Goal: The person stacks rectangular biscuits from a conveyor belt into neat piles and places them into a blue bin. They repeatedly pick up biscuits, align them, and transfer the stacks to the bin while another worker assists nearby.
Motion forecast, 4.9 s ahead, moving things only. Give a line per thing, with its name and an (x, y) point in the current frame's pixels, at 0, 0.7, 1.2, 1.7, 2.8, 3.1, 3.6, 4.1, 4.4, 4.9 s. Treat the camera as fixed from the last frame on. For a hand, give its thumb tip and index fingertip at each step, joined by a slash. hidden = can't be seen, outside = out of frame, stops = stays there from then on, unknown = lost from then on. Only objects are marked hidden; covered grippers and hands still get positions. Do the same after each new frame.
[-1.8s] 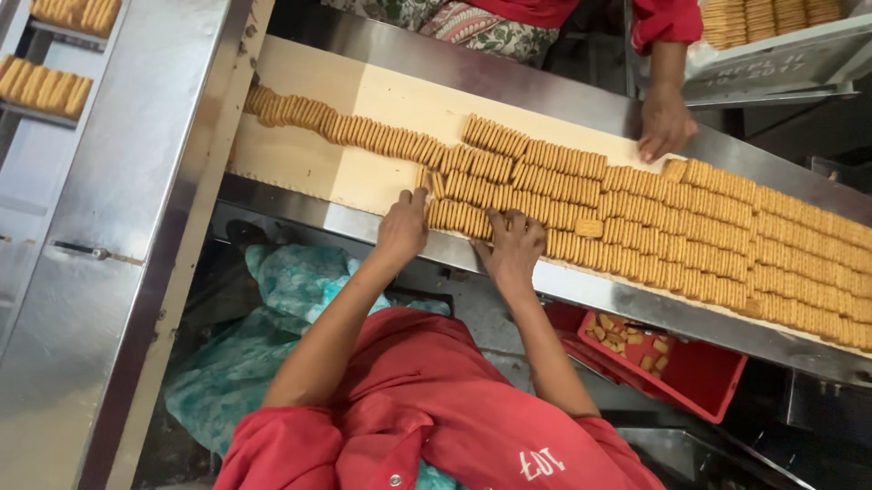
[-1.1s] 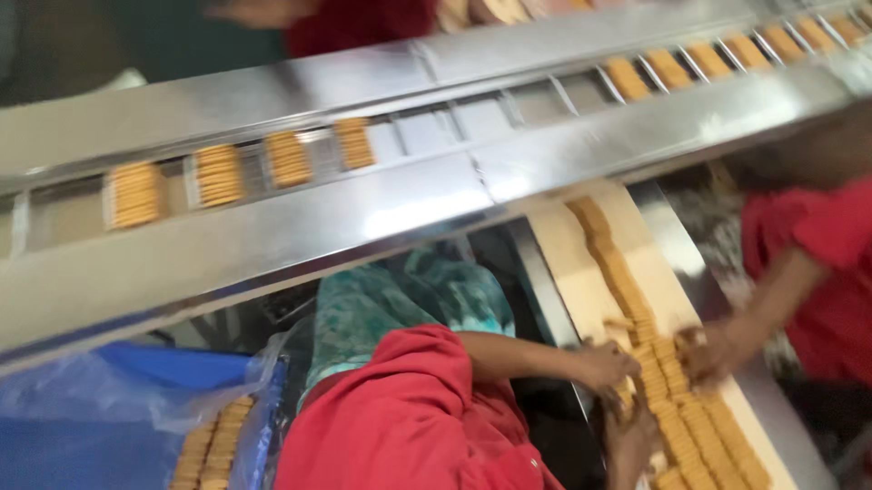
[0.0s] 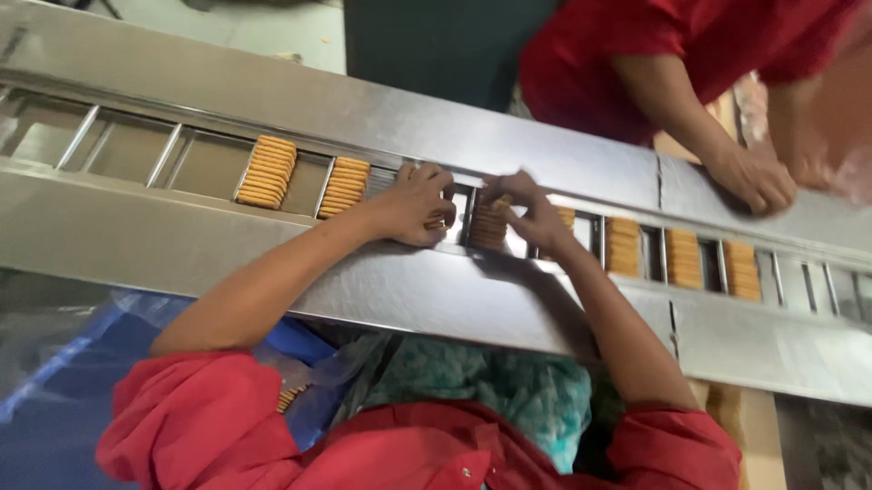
stack of biscuits: hidden hidden (690, 463) (690, 457) (711, 445) (650, 283) (548, 211) hidden hidden hidden
left hand: (435, 238)/(440, 225) (681, 439)/(737, 453) (663, 447)/(693, 454) (677, 449)/(693, 440) (693, 463)/(714, 424) (602, 273)/(616, 246) (500, 231)/(499, 218) (697, 426)/(724, 418) outside outside
right hand: (493, 211)/(489, 207) outside (663, 486)/(709, 487) (672, 471)/(702, 465) (697, 456)/(743, 444) (632, 305)/(651, 267) (559, 195)/(549, 191) outside outside outside

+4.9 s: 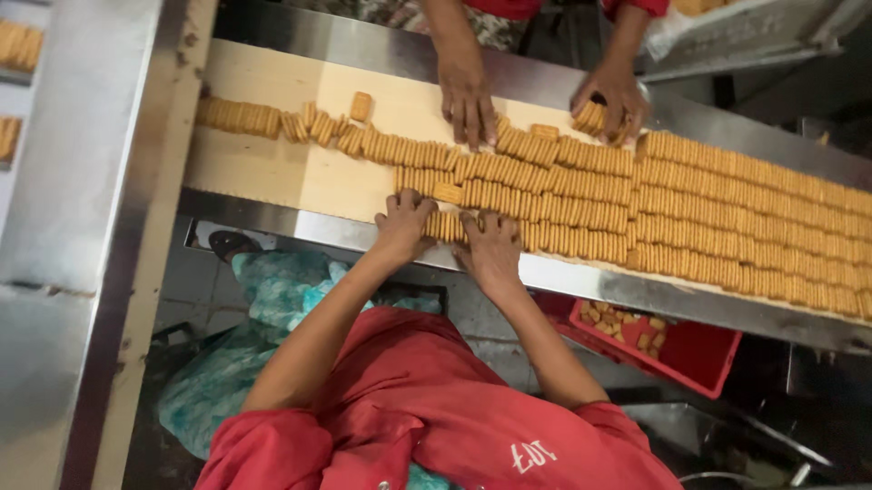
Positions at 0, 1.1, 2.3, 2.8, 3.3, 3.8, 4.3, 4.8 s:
stack of biscuits: (436, 225) (72, 90) hidden hidden hidden hidden hidden hidden
stack of biscuits: (461, 227) (9, 10) hidden hidden hidden hidden hidden hidden
stack of biscuits: hidden hidden (397, 206) (401, 201) (373, 222) (75, 155) outside outside
stack of biscuits: hidden hidden (424, 211) (436, 204) (400, 223) (160, 119) outside hidden
left hand: (431, 247)/(432, 211) (62, 114)/(35, 71) (394, 233)/(397, 185) (393, 222)/(399, 186) (387, 236)/(379, 200) (125, 167)/(78, 119) outside (54, 211)/outside
right hand: (459, 258)/(467, 220) outside (438, 223)/(457, 195) (436, 237)/(456, 205) (392, 241)/(398, 205) (161, 150)/(148, 84) outside (385, 133)/(403, 98)

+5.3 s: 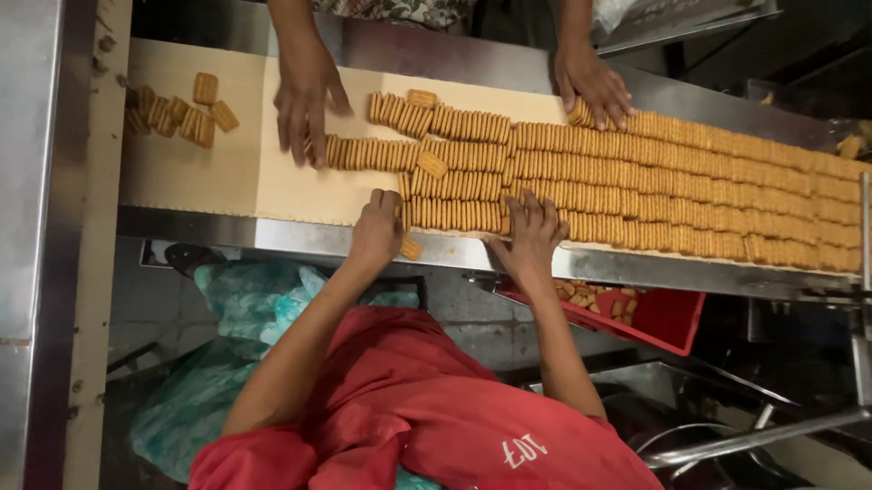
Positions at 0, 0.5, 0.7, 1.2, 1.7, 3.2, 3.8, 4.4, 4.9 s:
stack of biscuits: (456, 215) (453, 221) (448, 216) (429, 218) (380, 178) outside hidden hidden hidden
stack of biscuits: hidden hidden hidden hidden hidden hidden hidden (366, 170) (335, 184)
stack of biscuits: hidden hidden hidden hidden hidden hidden hidden (399, 172) (361, 180)
left hand: (391, 221)/(393, 204) (394, 217)/(397, 198) (398, 218)/(398, 195) (399, 223)/(397, 197) (389, 199)/(375, 149) outside outside (369, 197)/(361, 153) (348, 207)/(330, 160)
right hand: (484, 239)/(509, 203) (491, 241)/(505, 209) (491, 237)/(497, 214) (456, 223)/(459, 200) (382, 200)/(381, 153) outside (210, 214)/(196, 209) (389, 216)/(417, 176) (379, 214)/(378, 172)

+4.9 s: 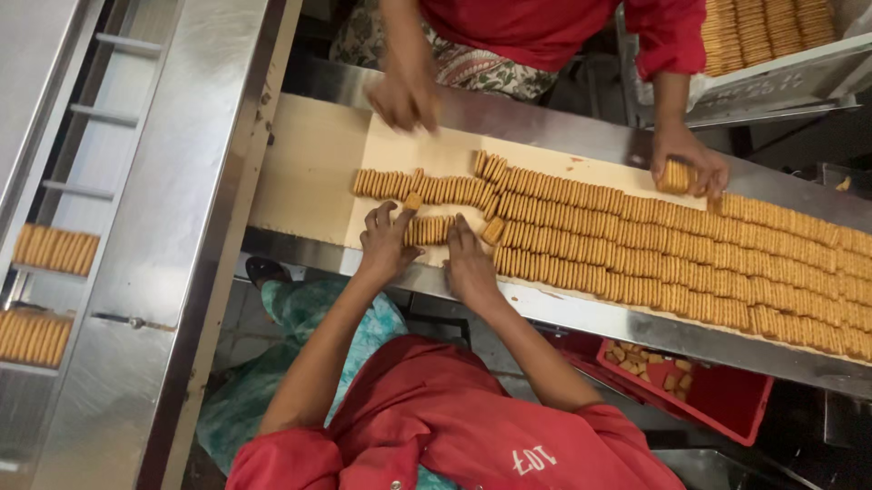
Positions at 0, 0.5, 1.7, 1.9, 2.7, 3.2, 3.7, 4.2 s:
stack of biscuits: (416, 231) (409, 228) (401, 217) (403, 224) (85, 130) hidden hidden hidden
stack of biscuits: (440, 230) (440, 228) (426, 212) (420, 223) (112, 56) hidden hidden hidden
rectangular biscuit: (471, 297) (471, 297) (471, 297) (471, 297) (471, 297) (471, 297) (466, 313) (563, 252)
left hand: (423, 253)/(415, 209) (418, 245)/(399, 206) (412, 236)/(398, 204) (413, 241)/(401, 210) (110, 149)/(74, 106) (224, 85)/(198, 41) (458, 295)/(439, 251) (445, 292)/(451, 260)
right hand: (452, 264)/(457, 225) (464, 235)/(455, 202) (426, 232)/(431, 196) (409, 247)/(409, 213) (89, 77)/(107, 32) (459, 199)/(466, 170) (473, 333)/(486, 305) (498, 296)/(512, 261)

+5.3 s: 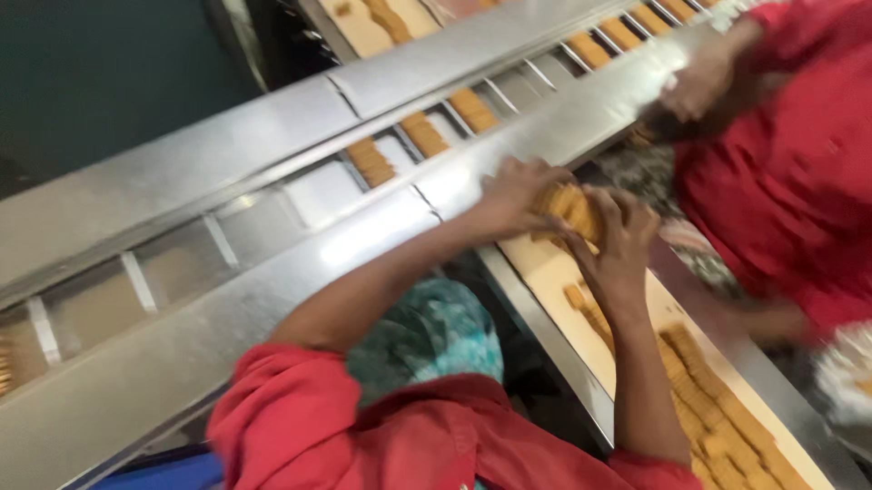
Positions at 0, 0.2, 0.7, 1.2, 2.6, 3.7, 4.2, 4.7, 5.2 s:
stack of biscuits: (556, 203) (376, 160) (372, 121) (384, 142) hidden hidden hidden hidden hidden
stack of biscuits: (582, 215) (446, 136) hidden hidden hidden hidden hidden hidden hidden
stack of biscuits: hidden hidden (601, 291) (603, 323) (546, 221) hidden hidden hidden hidden
stack of biscuits: hidden hidden hidden hidden hidden (573, 271) (573, 300) (536, 287) (516, 141)
left hand: (562, 238)/(564, 185) (372, 191)/(381, 152) (370, 169)/(366, 149) (540, 292)/(558, 283) (532, 227)/(539, 192) (495, 238)/(515, 211) (525, 279)/(543, 261) (515, 288)/(525, 267) (536, 276)/(538, 257)
right hand: (564, 233)/(592, 199) (431, 163)/(447, 113) (379, 134)/(402, 94) (577, 359)/(629, 356) (529, 241)/(550, 208) (518, 316)/(542, 289) (583, 337)/(606, 324) (526, 301)/(540, 272) (507, 162)/(523, 132)

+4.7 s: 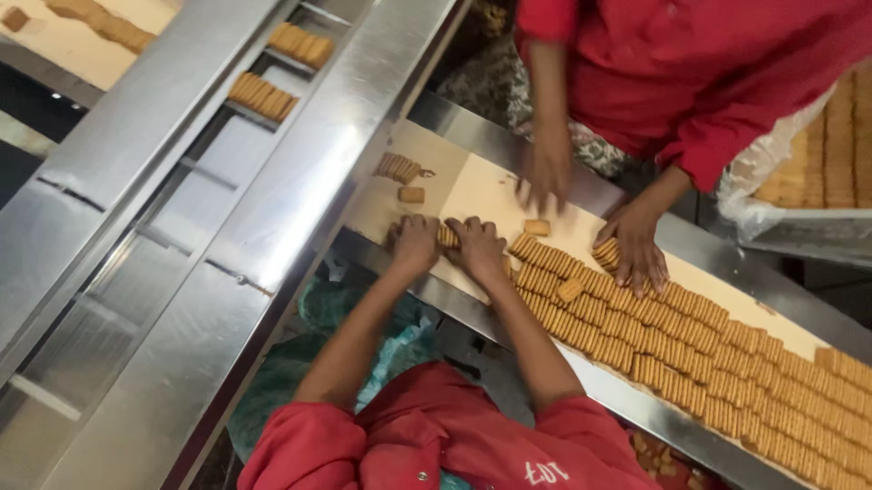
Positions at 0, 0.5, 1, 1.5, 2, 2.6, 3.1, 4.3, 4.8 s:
stack of biscuits: (448, 235) (344, 106) (259, 38) hidden hidden hidden hidden hidden hidden
small bunch of biscuits: hidden (411, 218) (415, 248) (378, 279) (291, 94) hidden hidden hidden hidden
stack of biscuits: hidden hidden hidden hidden hidden (481, 289) (494, 301) (196, 196) (199, 155)
stack of biscuits: hidden hidden hidden hidden hidden (526, 311) (531, 311) (211, 129) (240, 100)
left hand: (435, 243)/(437, 218) (450, 223)/(445, 204) (417, 258)/(414, 232) (367, 252)/(387, 256) (301, 103)/(292, 74) (451, 223)/(456, 180) (476, 316)/(485, 283) (207, 206)/(206, 194) (423, 225)/(417, 193)
right hand: (446, 253)/(448, 218) (353, 129)/(352, 91) (306, 61)/(301, 13) (387, 245)/(382, 217) (424, 216)/(416, 198) (551, 329)/(580, 293) (531, 332)/(549, 300) (179, 138)/(212, 105) (452, 270)/(487, 241)

